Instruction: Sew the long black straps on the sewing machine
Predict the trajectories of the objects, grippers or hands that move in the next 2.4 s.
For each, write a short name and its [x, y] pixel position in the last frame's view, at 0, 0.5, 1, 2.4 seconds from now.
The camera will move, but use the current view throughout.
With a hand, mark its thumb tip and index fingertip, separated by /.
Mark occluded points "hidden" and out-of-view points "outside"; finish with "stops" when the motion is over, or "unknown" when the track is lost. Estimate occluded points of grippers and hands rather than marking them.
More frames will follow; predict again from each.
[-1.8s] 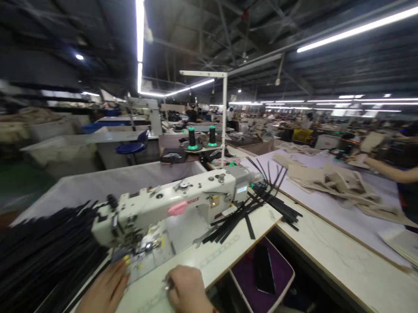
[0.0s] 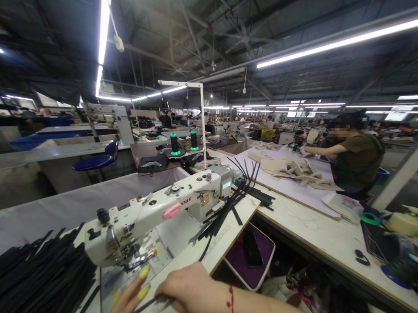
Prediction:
long black strap: [201, 257] [173, 299] outside outside
right hand: [169, 299]/[160, 291] outside unknown

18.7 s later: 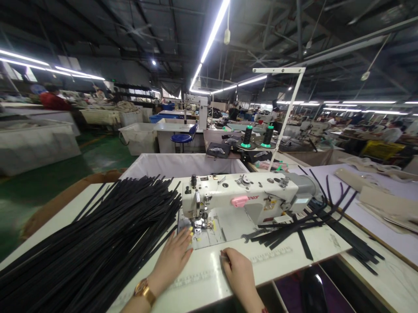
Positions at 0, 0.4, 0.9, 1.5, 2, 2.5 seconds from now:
left hand: [191, 249]/[194, 235] [190, 247]/[194, 234] [190, 246]/[194, 234] [187, 217]/[192, 217] unknown

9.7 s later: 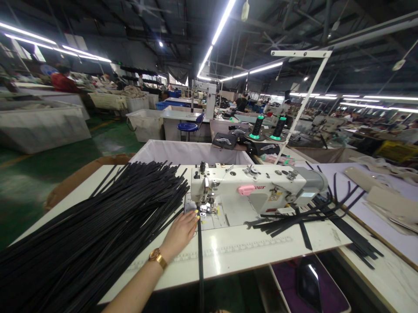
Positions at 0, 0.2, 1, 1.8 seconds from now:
long black strap: [200, 256] [200, 247] [199, 225] hidden

